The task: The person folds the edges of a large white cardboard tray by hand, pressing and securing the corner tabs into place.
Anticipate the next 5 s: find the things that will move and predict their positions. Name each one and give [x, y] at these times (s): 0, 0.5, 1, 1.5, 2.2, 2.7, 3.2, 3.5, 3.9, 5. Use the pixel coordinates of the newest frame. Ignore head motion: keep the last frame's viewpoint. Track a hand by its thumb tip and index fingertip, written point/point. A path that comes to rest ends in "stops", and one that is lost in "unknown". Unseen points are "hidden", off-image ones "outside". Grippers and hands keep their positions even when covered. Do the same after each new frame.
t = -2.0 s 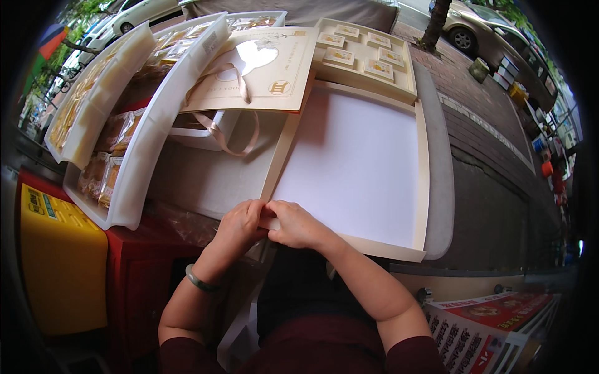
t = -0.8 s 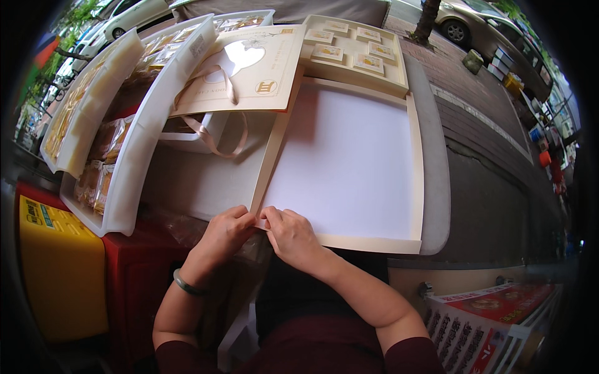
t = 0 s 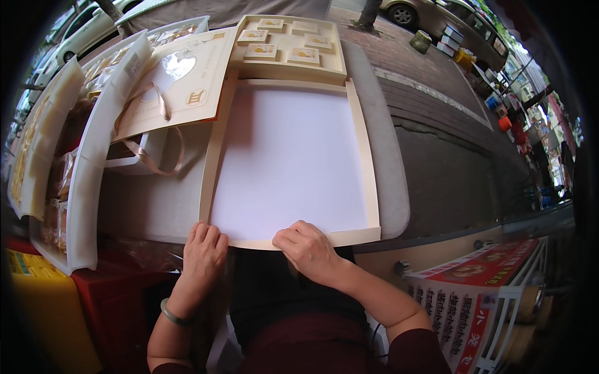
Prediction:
large white cardboard tray with cream edges: [288, 157] [293, 157] [292, 158] [292, 157] [292, 157] [286, 157] [287, 171] stops
left hand: [224, 244]/[222, 241] [254, 246]/[251, 246] [253, 246]/[251, 246] [271, 244]/[268, 243] [318, 242]/[314, 241] [315, 244]/[313, 240] [293, 262]/[294, 257] stops
right hand: [282, 243]/[278, 242] [315, 248]/[311, 235] [353, 222]/[353, 225] [352, 225]/[351, 229] [372, 217]/[379, 209] [371, 207]/[368, 202] [358, 240]/[360, 232] [357, 242]/[361, 236] [357, 246]/[357, 239] [360, 252]/[364, 256]

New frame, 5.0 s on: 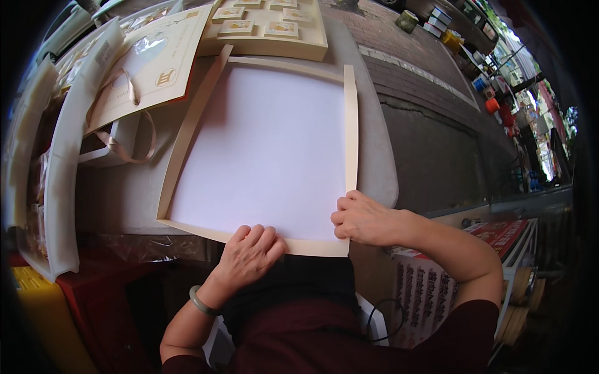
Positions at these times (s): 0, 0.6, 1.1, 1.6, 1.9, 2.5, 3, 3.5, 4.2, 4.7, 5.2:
large white cardboard tray with cream edges: [266, 150] [265, 150] [264, 149] [263, 150] [259, 149] [253, 143] [249, 146] [242, 148] [265, 135] stops
left hand: [275, 247]/[275, 243] [300, 251]/[315, 240] [309, 249]/[308, 247] [317, 254]/[316, 254] [318, 247]/[315, 247] [318, 240]/[316, 239] [283, 239]/[274, 236] [192, 238]/[187, 233] [312, 224]/[308, 223] [289, 226]/[283, 225] [196, 225]/[193, 224]
right hand: [348, 233]/[352, 237] [347, 237]/[348, 239] [344, 238]/[344, 236] [341, 238]/[338, 237] [335, 248]/[335, 243] [334, 237]/[339, 233] [330, 241]/[334, 235] [332, 239]/[334, 232] [329, 224]/[337, 218] [326, 225]/[336, 222] [327, 225]/[338, 223]

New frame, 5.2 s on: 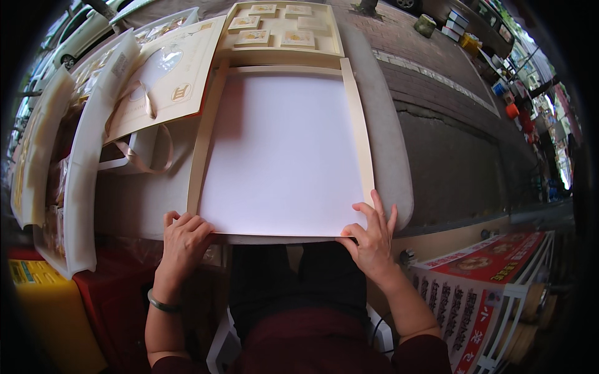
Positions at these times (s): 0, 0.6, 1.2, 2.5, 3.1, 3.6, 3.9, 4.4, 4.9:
large white cardboard tray with cream edges: [282, 151] [281, 149] [279, 150] [279, 146] [286, 164] [322, 164] [332, 157] [334, 149] [333, 152]
left hand: [211, 234]/[208, 233] [288, 236]/[286, 237] [341, 240]/[338, 242] [208, 229]/[205, 229] [291, 267]/[297, 262] [280, 250]/[280, 251] [261, 248]/[270, 230] [270, 246]/[271, 233] [271, 243]/[269, 239]
right hand: [339, 239]/[351, 237] [348, 237]/[360, 235] [350, 243]/[360, 239] [361, 236]/[371, 235] [326, 278]/[335, 275] [309, 282]/[313, 279] [279, 254]/[280, 250] [282, 242]/[285, 238] [311, 235]/[315, 232]

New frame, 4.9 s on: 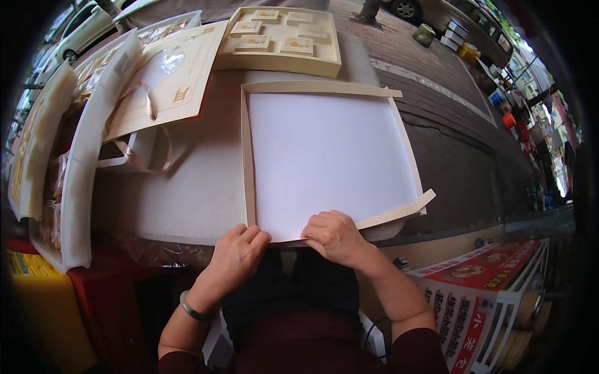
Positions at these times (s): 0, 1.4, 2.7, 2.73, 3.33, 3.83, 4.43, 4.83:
large white cardboard tray with cream edges: [326, 159] [302, 147] [290, 148] [280, 157] [292, 147] [296, 185] [304, 193] [306, 186]
left hand: [264, 246]/[262, 243] [279, 226]/[284, 221] [321, 234]/[325, 231] [321, 234]/[325, 231] [318, 234]/[325, 231] [287, 283]/[295, 283] [205, 242]/[215, 236] [203, 187]/[207, 182]
right hand: [303, 240]/[307, 237] [311, 227]/[318, 230] [341, 237]/[348, 235] [340, 236]/[347, 235] [338, 240]/[346, 239] [385, 156]/[391, 147] [374, 237]/[373, 231] [359, 259]/[354, 244]

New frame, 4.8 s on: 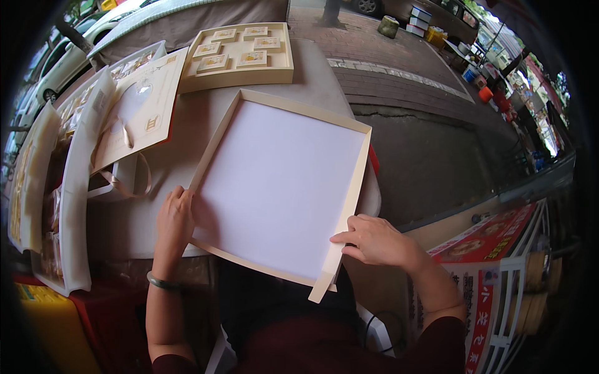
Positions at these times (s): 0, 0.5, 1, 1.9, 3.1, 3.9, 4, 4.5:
left hand: [186, 203]/[190, 198] [193, 179]/[196, 175] [192, 178]/[194, 175] [189, 177]/[192, 172] [189, 180]/[189, 171] [299, 288]/[299, 278] [301, 286]/[302, 275] [298, 281]/[298, 272]
right hand: [343, 251]/[336, 238] [328, 275]/[325, 250] [331, 275]/[326, 253] [335, 272]/[336, 267] [317, 277]/[317, 279] [312, 273]/[306, 271] [310, 272]/[305, 267] [311, 269]/[312, 266]

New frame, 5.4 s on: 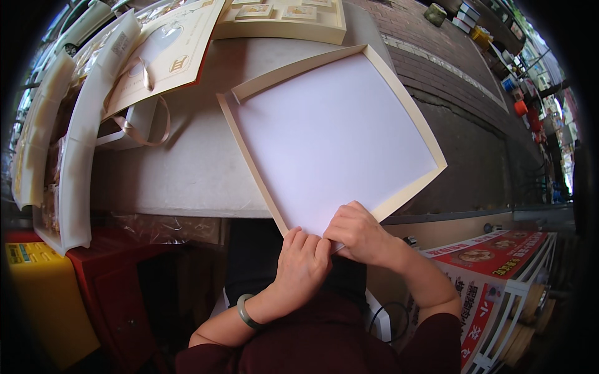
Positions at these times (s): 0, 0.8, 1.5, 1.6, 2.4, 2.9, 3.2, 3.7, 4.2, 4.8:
large white cardboard tray with cream edges: [328, 142] [333, 141] [333, 135] [333, 133] [316, 145] [316, 137] [312, 137] [312, 138] [309, 140] [309, 142]
left hand: [322, 251]/[324, 244] [305, 249]/[308, 248] [287, 233]/[288, 234] [292, 235]/[293, 237] [212, 176]/[216, 162] [221, 193]/[229, 192] [214, 195]/[222, 198] [226, 203]/[229, 202] stops
right hand: [332, 242]/[332, 237] [349, 228]/[351, 229] [355, 213]/[356, 207] [335, 221]/[333, 215] [399, 224]/[393, 221] [403, 201]/[395, 195] [406, 194]/[398, 189] [405, 187]/[399, 182] stops

